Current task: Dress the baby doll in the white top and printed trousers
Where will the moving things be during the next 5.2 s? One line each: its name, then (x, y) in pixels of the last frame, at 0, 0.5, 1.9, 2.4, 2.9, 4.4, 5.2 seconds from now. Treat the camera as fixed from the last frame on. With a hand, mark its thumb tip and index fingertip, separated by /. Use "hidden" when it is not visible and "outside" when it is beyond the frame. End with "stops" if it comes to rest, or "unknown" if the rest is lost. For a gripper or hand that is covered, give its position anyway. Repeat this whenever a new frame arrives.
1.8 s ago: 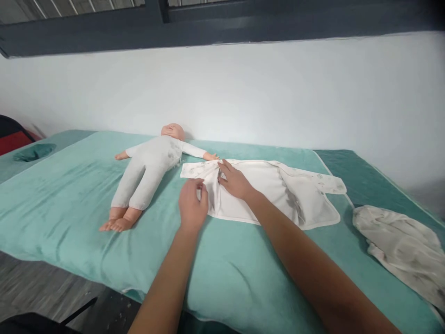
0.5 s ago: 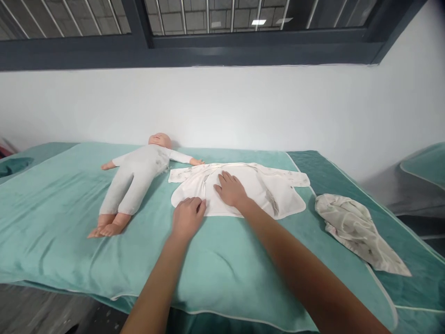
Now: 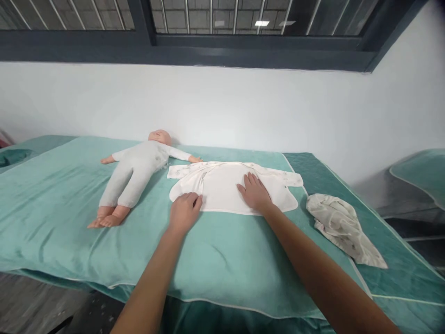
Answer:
baby doll: (138, 168) (138, 168) (231, 184) (240, 189) (242, 192) (247, 192) (243, 193)
white baby top: (232, 188) (232, 188) (232, 188) (232, 188) (222, 192) (226, 191) (234, 191)
left hand: (200, 197)/(197, 207) (161, 178)/(164, 182) (219, 181)/(216, 167) (224, 179)/(220, 174) (214, 177)/(216, 180) (199, 167)/(197, 171) (207, 169)/(205, 174)
right hand: (239, 185)/(246, 176) (210, 183)/(214, 172) (233, 139)/(238, 137) (224, 152)/(228, 147) (199, 169)/(200, 166) (200, 172)/(205, 171) (261, 166)/(263, 168)

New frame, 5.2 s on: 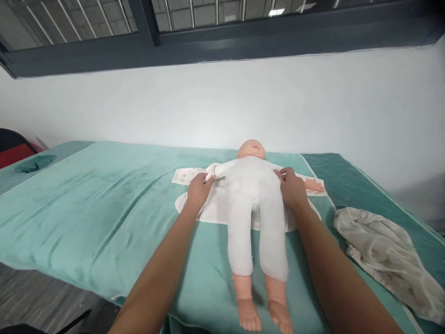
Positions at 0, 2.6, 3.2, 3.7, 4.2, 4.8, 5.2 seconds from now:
baby doll: (254, 202) (233, 200) (231, 203) (230, 201) (232, 199) (241, 200) (241, 200)
white baby top: (243, 199) (250, 192) (247, 193) (250, 188) (258, 184) (248, 185) (246, 186)
left hand: (213, 175)/(211, 180) (286, 176)/(287, 172) (268, 169)/(273, 166) (260, 170)/(266, 168) (264, 171)/(264, 165) (252, 157)/(256, 159) (257, 159)/(246, 160)
right hand: (276, 172)/(278, 174) (305, 170)/(307, 167) (274, 182)/(276, 170) (305, 162)/(299, 165) (283, 159)/(276, 161) (262, 179)/(255, 169) (259, 181)/(251, 175)

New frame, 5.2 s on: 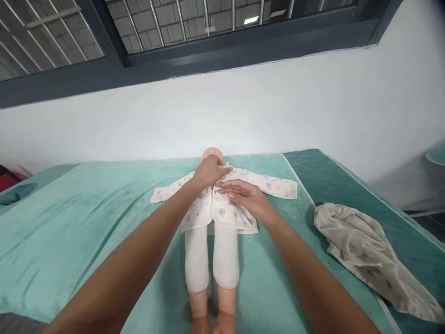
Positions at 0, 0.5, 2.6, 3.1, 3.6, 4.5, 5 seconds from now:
baby doll: (211, 215) (211, 215) (209, 214) (217, 196) stops
white baby top: (217, 199) (217, 195) (216, 190) (223, 178) stops
left hand: (232, 169)/(221, 170) (210, 165)/(207, 162) (193, 193)/(203, 191) (203, 180)/(210, 179) (200, 187)/(206, 188) (194, 205)/(197, 202) (195, 213)/(206, 201)
right hand: (228, 194)/(221, 188) (229, 192)/(227, 195) unknown

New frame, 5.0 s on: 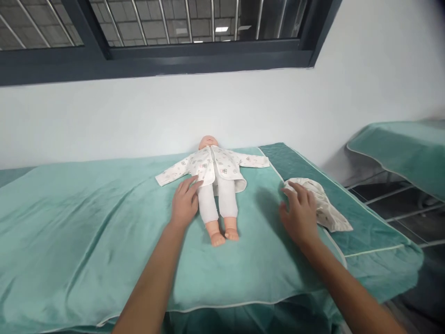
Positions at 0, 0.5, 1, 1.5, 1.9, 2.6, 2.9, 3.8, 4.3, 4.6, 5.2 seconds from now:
printed baby trousers: (318, 204) (303, 196) (220, 226) (123, 254) (160, 266) (215, 260) (209, 254) (205, 244) (203, 231) (214, 233) (213, 233)
left hand: (193, 195)/(202, 183) (201, 228)/(213, 218) (208, 232)/(210, 218) unknown
right hand: (285, 203)/(281, 191) (311, 215)/(299, 204) (224, 203)/(221, 189) unknown

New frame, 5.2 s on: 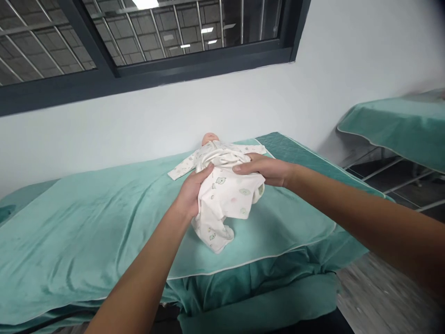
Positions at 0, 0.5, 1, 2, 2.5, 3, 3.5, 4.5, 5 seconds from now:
printed baby trousers: (224, 197) (233, 220) (233, 220) (225, 185) (219, 184) (216, 183) (216, 182) stops
left hand: (217, 166)/(225, 162) (236, 193)/(236, 196) (239, 196)/(239, 200) (227, 160)/(226, 162) (217, 162)/(215, 162) (215, 158)/(215, 163) (217, 159)/(215, 163) (216, 160)/(218, 160) (217, 162)/(219, 166)
right hand: (233, 171)/(222, 171) (241, 208)/(241, 210) (243, 203)/(238, 205) (236, 164)/(231, 161) (232, 170)/(234, 165) (215, 167)/(219, 168) (217, 164)/(221, 167) (220, 164)/(216, 162) (221, 167)/(217, 165)

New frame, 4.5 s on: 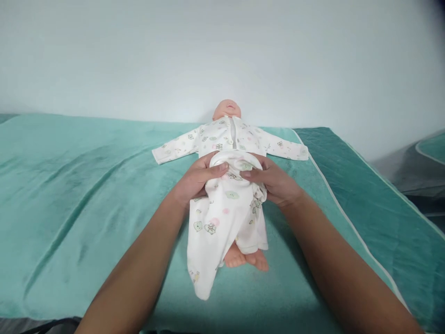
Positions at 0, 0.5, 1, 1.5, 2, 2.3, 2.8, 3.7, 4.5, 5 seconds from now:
printed baby trousers: (226, 212) (225, 210) (229, 213) (224, 210) (228, 217) (249, 241) (257, 261) (240, 245) (228, 214) (226, 214)
left hand: (232, 167)/(234, 161) (233, 174)/(233, 175) (224, 157)/(232, 160) (226, 161)/(232, 167) (227, 168)/(236, 170) (239, 215)/(244, 207) (248, 292)/(238, 266) (201, 222)/(201, 230) (202, 168)/(198, 172) (202, 163)/(200, 166)
right hand: (239, 177)/(229, 166) (237, 183)/(230, 174) (229, 205)/(224, 196) (223, 200)/(231, 210) (229, 199)/(238, 210) (238, 205)/(239, 204) (244, 225)/(241, 221) (234, 222)/(248, 213) (232, 190)/(237, 194) (226, 212)/(229, 204)

